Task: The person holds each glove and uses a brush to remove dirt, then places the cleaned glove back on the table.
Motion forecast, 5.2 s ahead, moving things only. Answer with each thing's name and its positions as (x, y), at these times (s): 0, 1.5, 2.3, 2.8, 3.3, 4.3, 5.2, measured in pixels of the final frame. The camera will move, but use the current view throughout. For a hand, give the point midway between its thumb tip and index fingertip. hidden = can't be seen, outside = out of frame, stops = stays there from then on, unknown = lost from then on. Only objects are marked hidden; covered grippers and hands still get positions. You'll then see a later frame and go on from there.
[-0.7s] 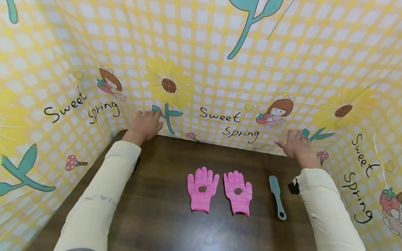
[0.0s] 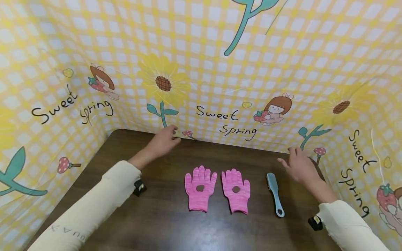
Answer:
pink knit glove: (236, 191) (236, 191) (236, 191) (245, 194) (245, 194) (243, 196) (244, 183)
light blue brush: (274, 193) (274, 193) (275, 189) (275, 190) (275, 189) (274, 188) (275, 182)
left hand: (173, 133) (227, 178) (226, 180) (227, 180) (227, 179) (231, 190) (234, 178)
right hand: (276, 154) (266, 192) (267, 192) (270, 193) (269, 192) (270, 192) (270, 185)

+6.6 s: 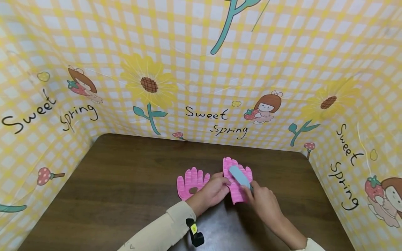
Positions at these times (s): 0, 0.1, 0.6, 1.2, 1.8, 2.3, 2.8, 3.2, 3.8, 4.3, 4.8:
light blue brush: (246, 183) (247, 183) (251, 185) (246, 184) (249, 184) (255, 184) (254, 181) (250, 184) (262, 183) (250, 184) (257, 183)
right hand: (239, 189) (240, 189) (243, 189) (240, 188) (241, 190) (247, 189) (246, 185) (244, 190) (254, 187) (244, 189) (249, 188)

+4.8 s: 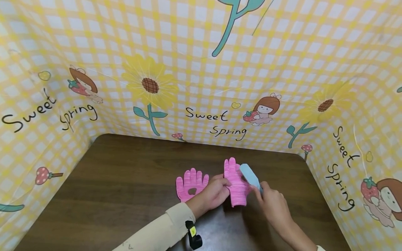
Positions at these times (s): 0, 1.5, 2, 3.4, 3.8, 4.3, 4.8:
light blue brush: (256, 183) (264, 187) (247, 185) (252, 182) (247, 185) (251, 183) (256, 181)
right hand: (248, 188) (255, 192) (240, 190) (244, 187) (240, 190) (243, 188) (248, 185)

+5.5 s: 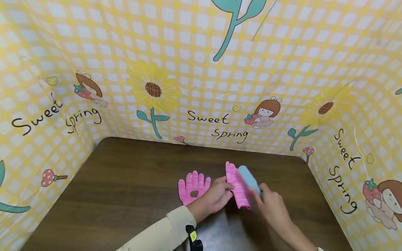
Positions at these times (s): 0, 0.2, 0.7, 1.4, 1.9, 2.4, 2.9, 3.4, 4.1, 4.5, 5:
light blue brush: (254, 185) (247, 190) (255, 186) (272, 180) (249, 189) (254, 185) (257, 184) (258, 182) (250, 185) (254, 184) (265, 181)
right hand: (247, 190) (241, 195) (248, 191) (262, 184) (244, 194) (247, 191) (250, 188) (251, 186) (244, 191) (247, 189) (256, 184)

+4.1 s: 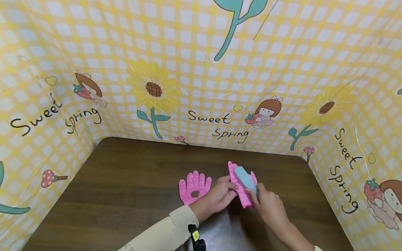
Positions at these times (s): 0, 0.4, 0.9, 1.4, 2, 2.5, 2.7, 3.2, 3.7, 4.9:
light blue brush: (251, 185) (255, 184) (266, 181) (249, 187) (255, 184) (257, 182) (258, 182) (261, 179) (250, 186) (250, 183)
right hand: (245, 191) (248, 189) (257, 184) (243, 192) (247, 188) (249, 187) (251, 187) (254, 183) (243, 191) (244, 189)

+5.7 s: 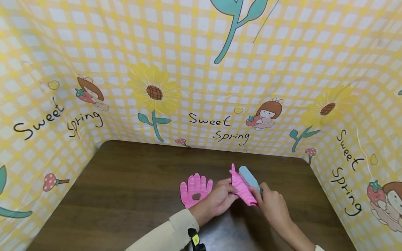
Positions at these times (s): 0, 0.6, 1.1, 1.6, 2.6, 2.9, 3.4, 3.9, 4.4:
light blue brush: (255, 185) (257, 184) (258, 183) (265, 182) (255, 187) (257, 186) (261, 182) (250, 184) (251, 183)
right hand: (248, 190) (250, 189) (251, 189) (257, 187) (247, 193) (250, 191) (254, 186) (243, 190) (244, 188)

